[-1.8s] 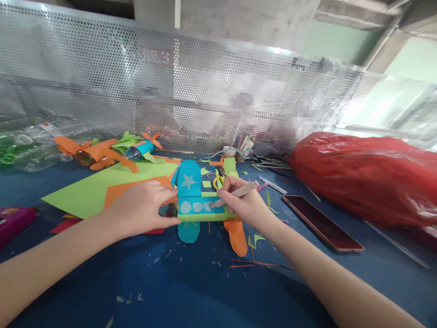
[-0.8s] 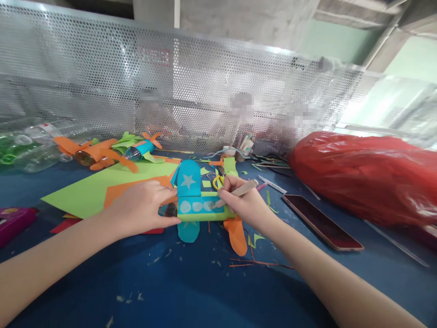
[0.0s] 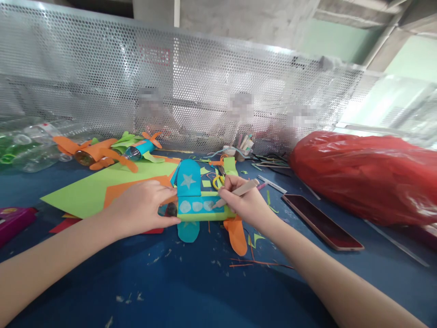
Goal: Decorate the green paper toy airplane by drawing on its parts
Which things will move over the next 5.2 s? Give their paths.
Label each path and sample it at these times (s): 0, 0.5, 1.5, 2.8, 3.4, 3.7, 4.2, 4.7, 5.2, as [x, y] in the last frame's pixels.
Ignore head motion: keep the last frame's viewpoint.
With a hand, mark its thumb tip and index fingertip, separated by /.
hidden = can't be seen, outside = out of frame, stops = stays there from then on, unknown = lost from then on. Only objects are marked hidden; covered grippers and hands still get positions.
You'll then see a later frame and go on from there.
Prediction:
silver marker pen: [236, 193] [237, 191] [249, 182] [247, 203] [245, 203] [244, 203] [244, 204] [247, 200] [247, 200]
right hand: [217, 193]/[231, 196] [219, 189]/[233, 194] [232, 163]/[232, 181] [225, 192]/[238, 200] [223, 193]/[237, 200] [222, 194]/[236, 201] [221, 194]/[235, 202] [225, 190]/[239, 199] [226, 190]/[240, 199]

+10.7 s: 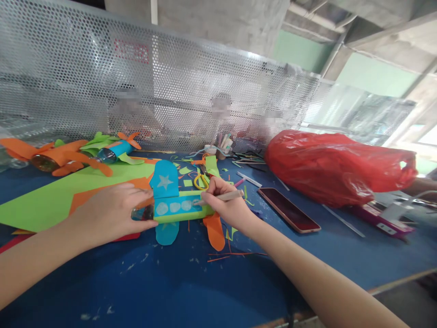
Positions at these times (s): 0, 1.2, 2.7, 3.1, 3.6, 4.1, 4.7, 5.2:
right hand: [198, 193]/[212, 196] [200, 191]/[214, 196] [201, 192]/[214, 196] [204, 189]/[216, 194] stops

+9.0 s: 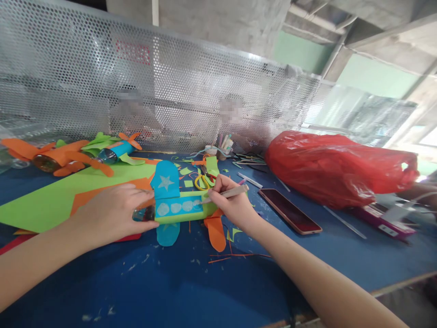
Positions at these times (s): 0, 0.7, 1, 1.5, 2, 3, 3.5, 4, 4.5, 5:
silver marker pen: [223, 195] [224, 194] [224, 194] [224, 194] [221, 197] [219, 198] [219, 198] [219, 199] [220, 199] [232, 189]
right hand: [208, 192]/[219, 194] [208, 192]/[220, 195] [208, 192]/[220, 194] [208, 191]/[220, 194] [204, 192]/[217, 195] [203, 193]/[216, 198] [202, 193]/[215, 198] [203, 194]/[216, 199] [204, 195]/[216, 199] [225, 168]/[221, 188]

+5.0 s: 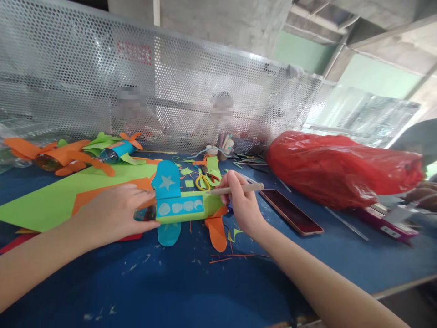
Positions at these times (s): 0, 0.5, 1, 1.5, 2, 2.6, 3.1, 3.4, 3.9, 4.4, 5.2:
silver marker pen: [234, 190] [240, 184] [240, 182] [236, 185] [226, 196] stops
left hand: [156, 218]/[151, 207] [157, 217]/[154, 205] [156, 208]/[154, 200] [160, 215]/[153, 209] [161, 222]/[149, 216] [160, 223]/[147, 219] [160, 222]/[145, 220] [160, 222]/[146, 219] [160, 223]/[145, 219] [161, 222]/[147, 219] [160, 222]/[150, 216]
right hand: [226, 168]/[223, 188] [227, 169]/[229, 176] [228, 169]/[230, 175] [227, 170]/[225, 177] [205, 189]/[220, 196] stops

